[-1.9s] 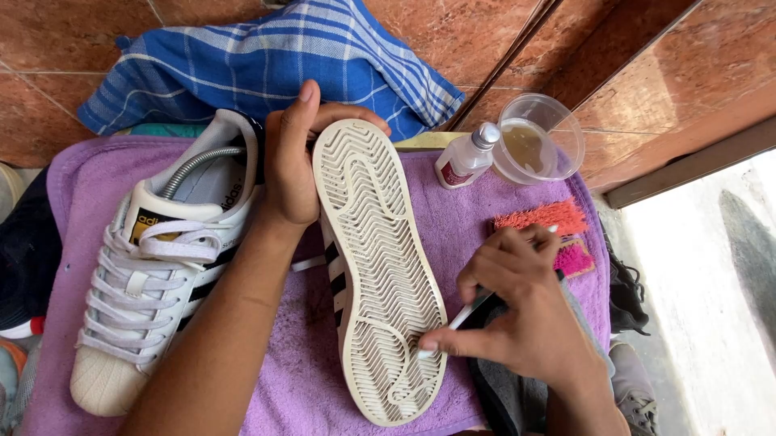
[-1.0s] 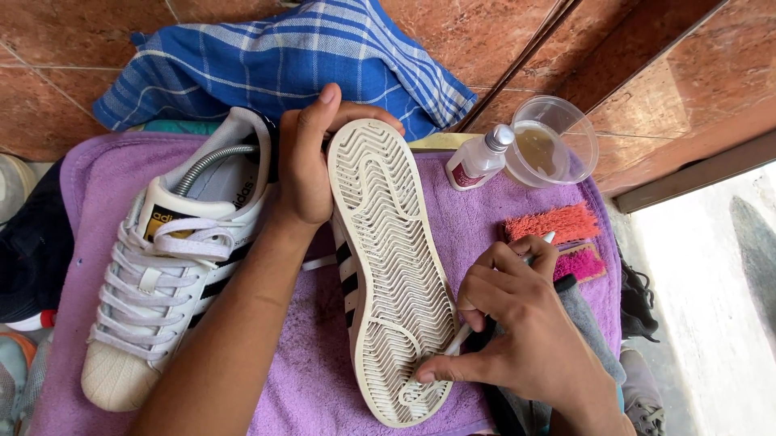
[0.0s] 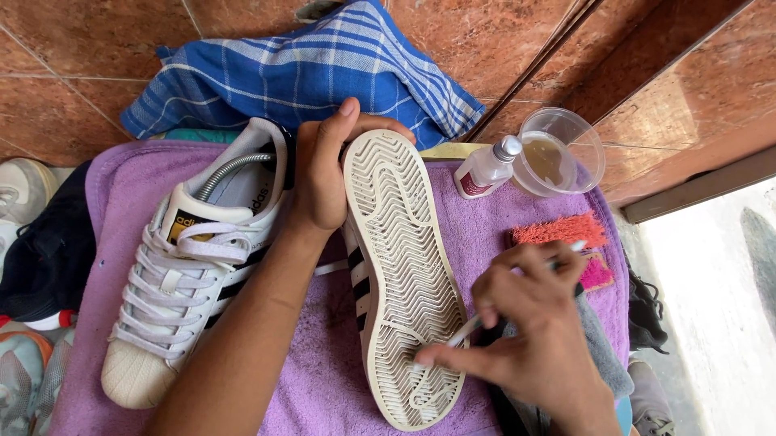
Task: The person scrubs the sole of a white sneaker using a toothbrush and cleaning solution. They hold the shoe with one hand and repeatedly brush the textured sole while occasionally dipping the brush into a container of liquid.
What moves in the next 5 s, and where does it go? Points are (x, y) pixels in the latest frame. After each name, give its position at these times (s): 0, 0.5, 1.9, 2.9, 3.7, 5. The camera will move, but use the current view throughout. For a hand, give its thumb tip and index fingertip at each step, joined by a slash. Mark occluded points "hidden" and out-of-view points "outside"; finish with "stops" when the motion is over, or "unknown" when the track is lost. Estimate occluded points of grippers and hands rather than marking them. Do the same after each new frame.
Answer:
white toothbrush: (495, 308) (500, 285) (484, 226) (499, 237) (489, 277) (504, 315)
left hand: (349, 102)/(410, 140) (347, 101)/(405, 137) (361, 100)/(412, 140) (365, 104)/(413, 140) stops
right hand: (418, 363)/(489, 329) (430, 322)/(512, 294) (410, 259)/(485, 226) (414, 285)/(492, 247) (404, 321)/(474, 283) (438, 325)/(485, 321)

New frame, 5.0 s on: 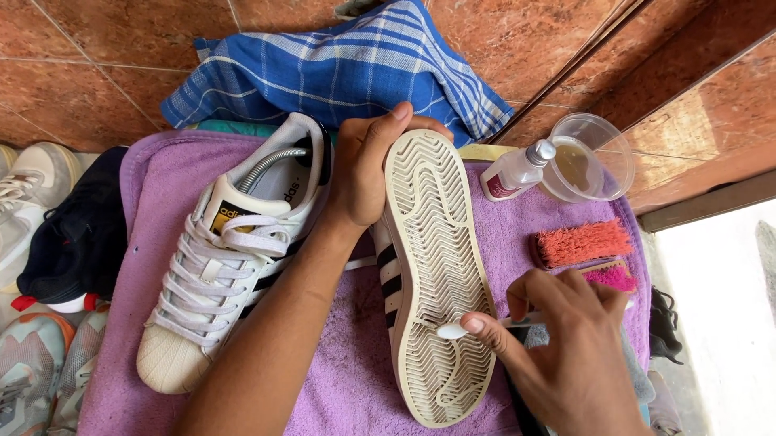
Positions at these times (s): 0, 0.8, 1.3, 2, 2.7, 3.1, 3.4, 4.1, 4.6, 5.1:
white toothbrush: (531, 319) (519, 356) (529, 359) (524, 358) (532, 359) (535, 356) (533, 356) (530, 354) (551, 363) (630, 223)
right hand: (464, 326)/(510, 323) (464, 337)/(476, 344) (476, 336)/(492, 350) (465, 334)/(489, 347) (466, 332)/(486, 347) (471, 335)/(494, 351) (466, 334)/(482, 346) (464, 334)/(478, 343) (489, 339)/(513, 351) (635, 245)/(619, 197)

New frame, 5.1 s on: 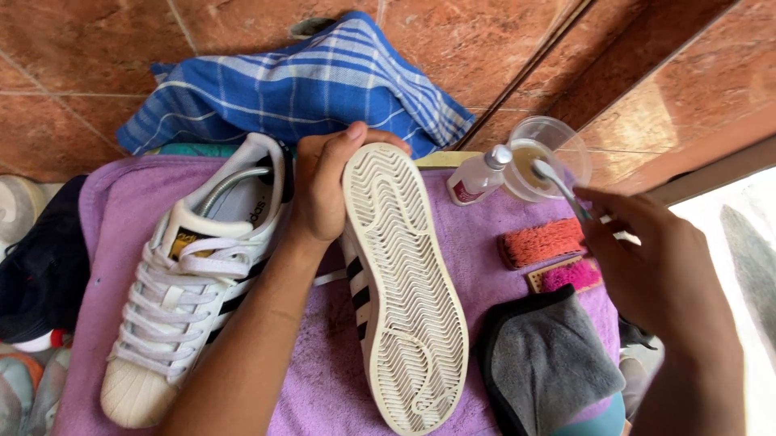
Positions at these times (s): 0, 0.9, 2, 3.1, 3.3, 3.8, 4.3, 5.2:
white toothbrush: (587, 218) (591, 221) (522, 342) (495, 329) (503, 347) (491, 335) (469, 311) (494, 300)
right hand: (594, 238)/(576, 194) (590, 220)/(571, 200) (471, 348)/(471, 336) (448, 339)/(443, 325) (449, 360)/(454, 354) (443, 360)/(447, 352) (389, 362)/(439, 336) (409, 334)/(455, 320)

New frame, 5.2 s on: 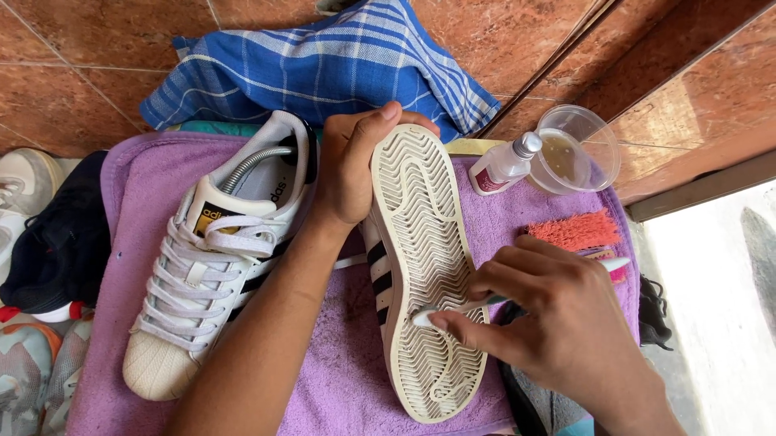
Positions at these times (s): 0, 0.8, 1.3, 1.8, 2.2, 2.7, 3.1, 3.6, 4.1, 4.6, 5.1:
white toothbrush: (519, 292) (507, 342) (522, 349) (546, 339) (519, 358) (526, 341) (510, 350) (531, 337) (500, 330) (484, 309) (483, 267)
right hand: (431, 322)/(477, 310) (426, 383)/(468, 357) (439, 388)/(479, 360) (469, 373)/(507, 350) (435, 401)/(482, 377) (442, 382)/(492, 355) (424, 405)/(473, 373) (448, 383)/(498, 359) (416, 402)/(473, 376) (407, 387)/(460, 352) (409, 343)/(454, 297)

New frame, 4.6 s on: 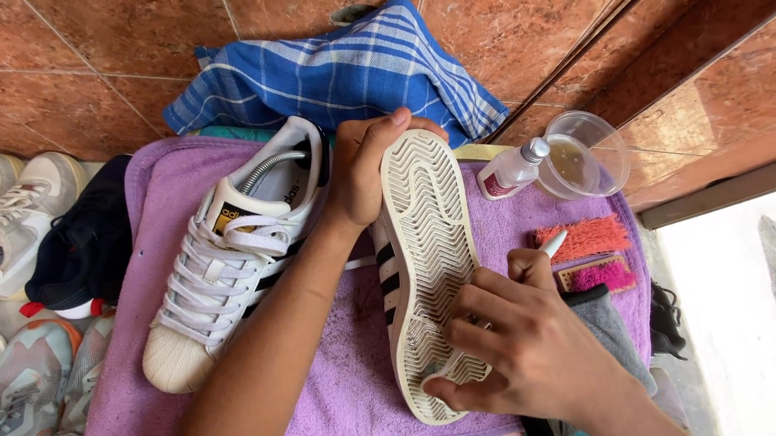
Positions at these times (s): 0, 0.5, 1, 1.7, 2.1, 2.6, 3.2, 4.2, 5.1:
white toothbrush: (492, 312) (492, 270) (490, 202) (499, 210) (508, 201) (500, 202) (517, 165) (509, 171) (520, 155)
right hand: (415, 387)/(468, 354) (418, 343)/(463, 299) (416, 246)/(459, 220) (423, 231)/(468, 223) (433, 212)/(506, 197) (421, 237)/(485, 205) (423, 210)/(491, 174) (430, 210)/(499, 175) (439, 173)/(504, 149)

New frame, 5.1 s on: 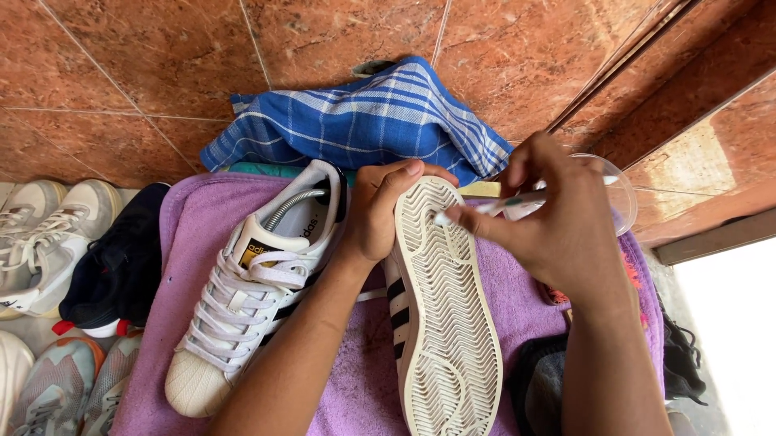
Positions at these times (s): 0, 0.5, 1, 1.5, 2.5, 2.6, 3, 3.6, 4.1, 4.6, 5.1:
white toothbrush: (523, 200) (511, 201) (500, 200) (498, 196) (502, 246) (502, 255) (505, 257) (511, 294) (497, 329) (510, 329) (527, 358)
left hand: (417, 165)/(452, 184) (416, 165)/(454, 187) (407, 156)/(455, 189) (385, 144)/(453, 184) (390, 146)/(456, 185) stops
right hand: (447, 214)/(508, 194) (442, 207)/(500, 192) (426, 208)/(490, 197) (420, 201)/(490, 189) (425, 309)/(484, 265) (433, 322)/(487, 270) (429, 325)/(483, 280) (433, 354)/(497, 333) (422, 391)/(484, 357) (423, 385)/(486, 365) (441, 414)/(498, 390)

